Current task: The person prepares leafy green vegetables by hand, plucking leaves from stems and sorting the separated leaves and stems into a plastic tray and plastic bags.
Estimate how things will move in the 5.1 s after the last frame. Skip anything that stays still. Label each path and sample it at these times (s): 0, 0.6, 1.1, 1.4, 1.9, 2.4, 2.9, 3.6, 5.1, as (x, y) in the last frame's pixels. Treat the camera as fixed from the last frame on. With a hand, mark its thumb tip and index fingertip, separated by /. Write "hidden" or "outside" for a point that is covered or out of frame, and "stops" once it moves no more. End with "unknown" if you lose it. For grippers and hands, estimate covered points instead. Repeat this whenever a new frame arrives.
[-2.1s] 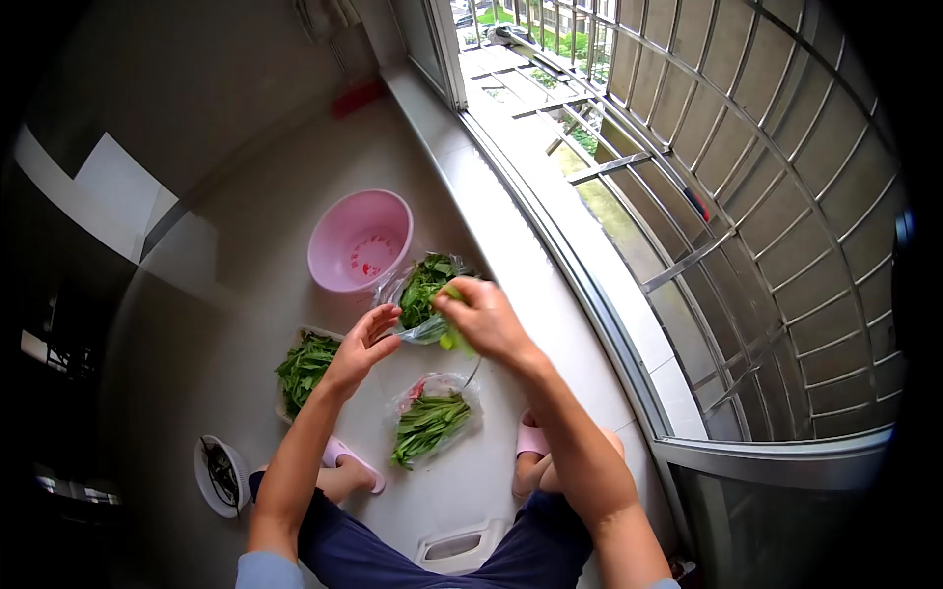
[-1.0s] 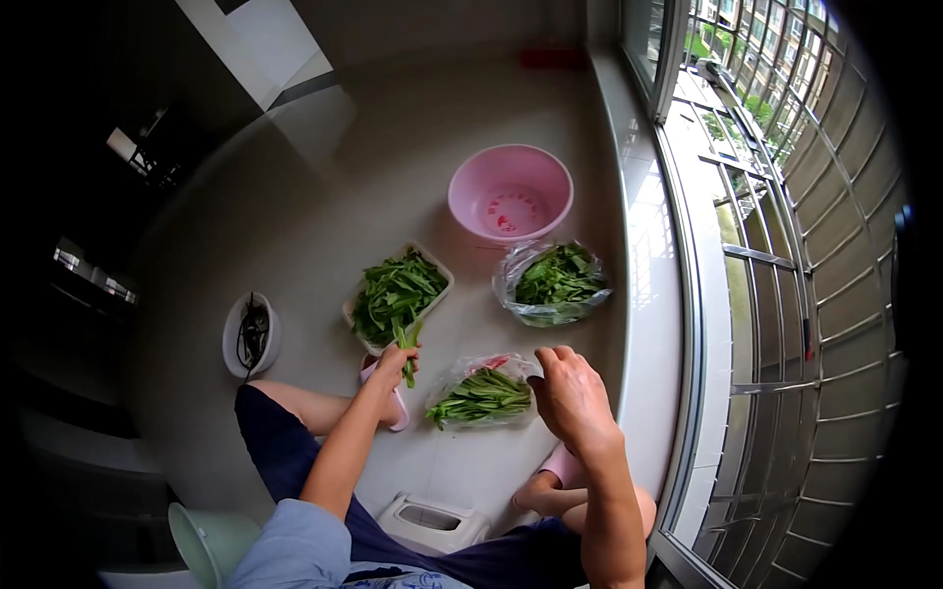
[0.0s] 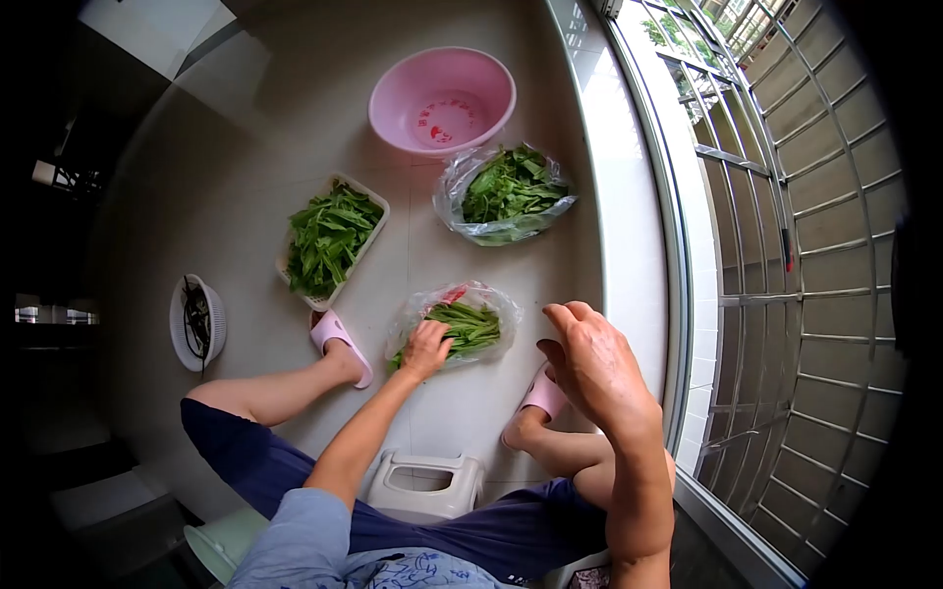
leafy green vegetable stalk: hidden hidden hidden (456, 314) (505, 372) (521, 394) (490, 405) (445, 377) (407, 349)
left hand: (449, 341)/(447, 328) (471, 326)/(478, 319) (459, 308)/(459, 301) (413, 279)/(415, 277) (475, 322)/(483, 314) (495, 337)/(507, 327) (486, 351)/(498, 340) (455, 320)/(461, 312) (411, 311)/(414, 306)
right hand: (557, 343)/(565, 333) (573, 352)/(580, 342) (577, 345)/(581, 341) (569, 336)/(576, 333) (554, 342)/(555, 344) (543, 358)/(539, 347) (531, 373)/(532, 373) (531, 351)/(521, 358) (549, 191)/(550, 171)

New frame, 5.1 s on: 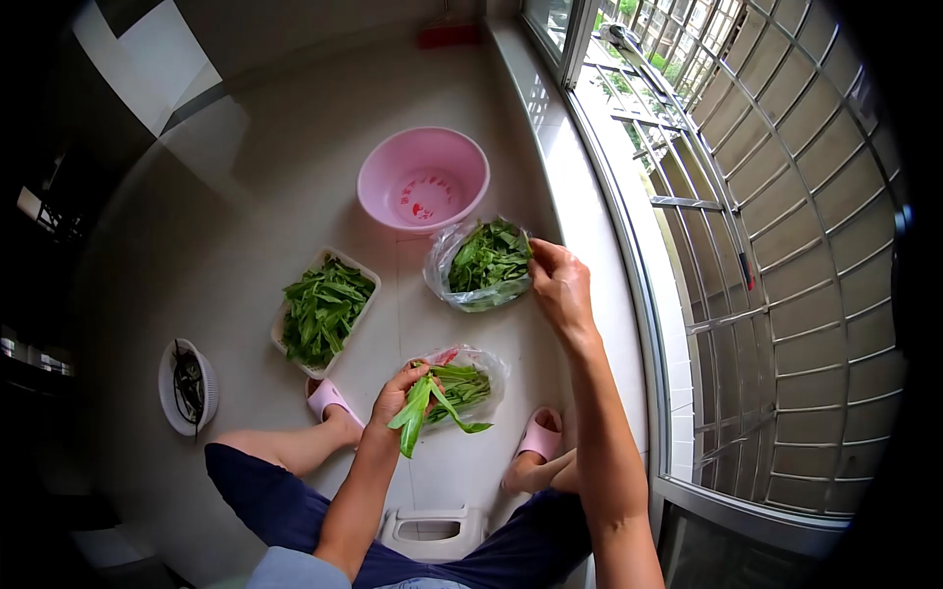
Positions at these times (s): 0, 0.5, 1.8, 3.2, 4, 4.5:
leafy green vegetable stalk: (421, 401) (446, 402) (515, 422) (490, 434) (528, 401) (524, 416)
left hand: (423, 367)/(425, 363) (442, 355)/(444, 348) (489, 365)/(489, 356) (457, 376)/(451, 365) (467, 359)/(469, 347) (464, 365)/(466, 353)
right hand: (533, 259)/(532, 243) (487, 332)/(485, 329) (540, 415)/(531, 392) (504, 404)/(498, 397) (519, 368)/(511, 381) (517, 383)/(514, 392)

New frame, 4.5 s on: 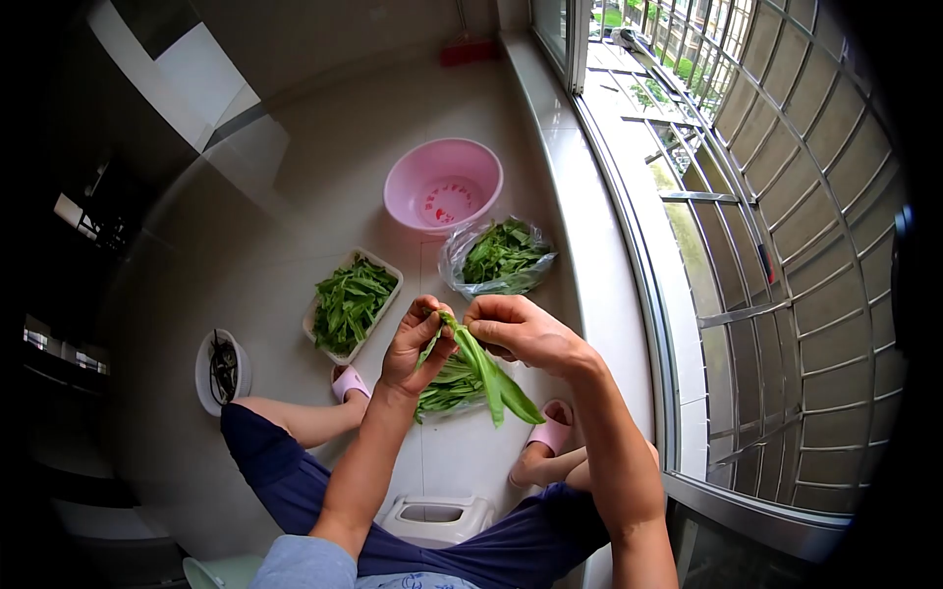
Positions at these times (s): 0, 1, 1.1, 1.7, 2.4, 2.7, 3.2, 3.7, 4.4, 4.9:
leafy green vegetable stalk: (483, 364) (468, 359) (478, 358) (495, 340) (590, 294) (564, 297) hidden hidden (520, 286) (561, 235)
white plastic stool: (435, 520) (435, 520) (435, 520) (435, 520) (435, 520) (435, 520) (440, 511) (449, 517) (469, 505) (469, 505)
left hand: (434, 317)/(436, 306) (441, 311)/(445, 303) (441, 313)/(445, 304) (446, 310)/(441, 301) (465, 261)/(469, 261) (481, 266)/(480, 264) (478, 525)/(457, 531) (492, 524)/(477, 531) (445, 418)/(443, 417) (407, 397)/(412, 393)
right hand: (471, 327)/(471, 337) (474, 325)/(469, 331) (480, 317)/(473, 321) (486, 324)/(490, 330) (604, 254)/(593, 266) (575, 265)/(569, 269) (472, 310)/(475, 307) (453, 264)/(456, 264) (499, 237)/(496, 250) (564, 159)/(566, 181)

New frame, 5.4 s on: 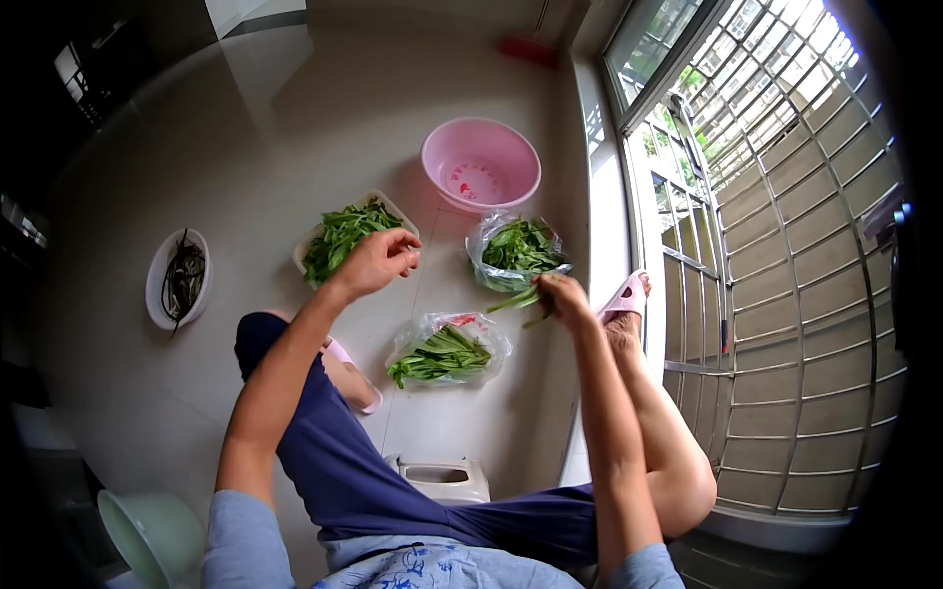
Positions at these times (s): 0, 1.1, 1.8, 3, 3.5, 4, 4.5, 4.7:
single green leaf: hidden hidden hidden (517, 313) (515, 313) (511, 322) (526, 269) hidden
left hand: (415, 256)/(420, 250) (345, 244)/(343, 234) (416, 289)/(416, 274) (486, 344)/(485, 341) (493, 341)/(490, 336) (489, 339)/(487, 336) (514, 281)/(510, 279) (510, 264)/(494, 249)
right hand: (542, 275)/(535, 282) (456, 268)/(451, 266) (470, 345)/(469, 343) (512, 323)/(511, 321) (514, 326)/(510, 324) (517, 333)/(509, 325) (514, 338)/(508, 333) (521, 349)/(517, 346)

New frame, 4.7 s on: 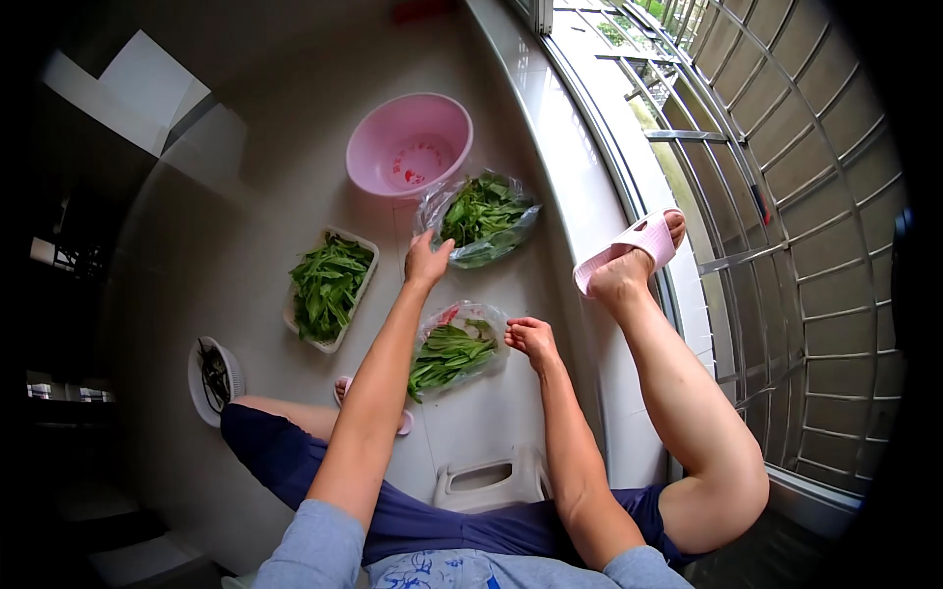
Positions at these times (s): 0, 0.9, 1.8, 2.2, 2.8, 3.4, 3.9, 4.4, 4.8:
leafy green vegetable stalk: hidden hidden (439, 344) (430, 376) (429, 391) (414, 387) (409, 388) (410, 389) (401, 396)
left hand: (451, 246)/(433, 236) (426, 359)/(426, 341) (445, 349)/(440, 318) (416, 352)/(420, 339) (408, 368)/(409, 357) (397, 365)/(401, 365) (394, 362)/(402, 366) (389, 365)/(394, 366) (387, 364)/(390, 365)
right hand: (511, 326)/(507, 324) (495, 339)/(494, 339) (454, 344)/(454, 341) (455, 320)/(452, 322) (434, 357)/(434, 366) (430, 363)/(424, 360) (439, 340)/(435, 344) (455, 326)/(443, 325) (432, 356)/(427, 350)

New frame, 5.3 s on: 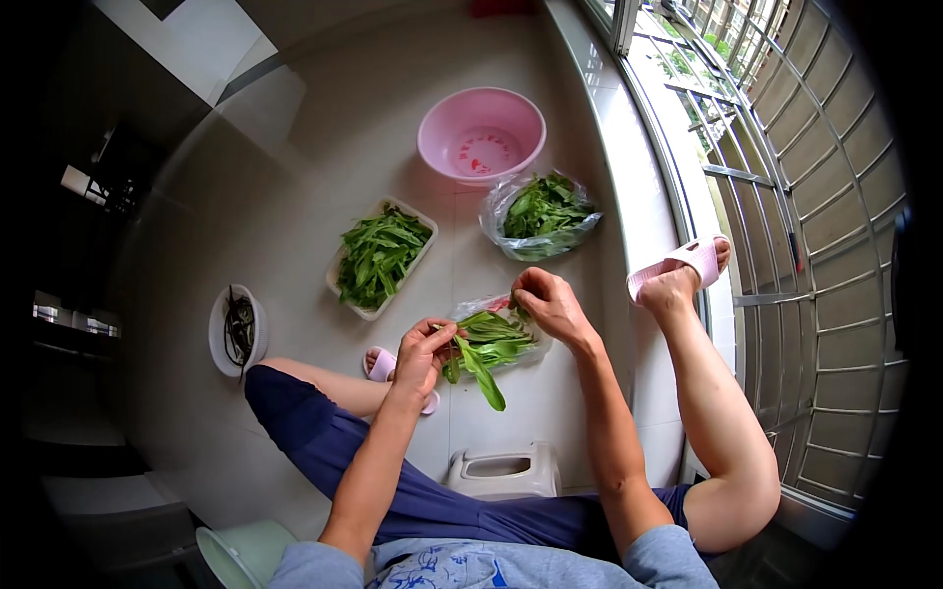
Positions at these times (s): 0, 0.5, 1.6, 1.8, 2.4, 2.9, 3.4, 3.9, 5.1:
leafy green vegetable stalk: (474, 364) (472, 364) (478, 357) (482, 360) (501, 334) (569, 271) (504, 288) (401, 260) hidden
left hand: (449, 326)/(449, 325) (452, 324)/(454, 324) (443, 322)/(446, 317) (452, 322)/(455, 315) (483, 296)/(483, 289) (524, 217)/(520, 224) (477, 310)/(484, 318) (418, 375)/(421, 373) (458, 306)/(443, 292)
right hand: (519, 292)/(518, 292) (467, 345)/(471, 333) (477, 324)/(471, 331) (472, 327)/(465, 334) (501, 297)/(494, 297) (597, 257)/(591, 254) (534, 263)/(526, 261) (412, 234)/(412, 237) (468, 305)/(464, 307)

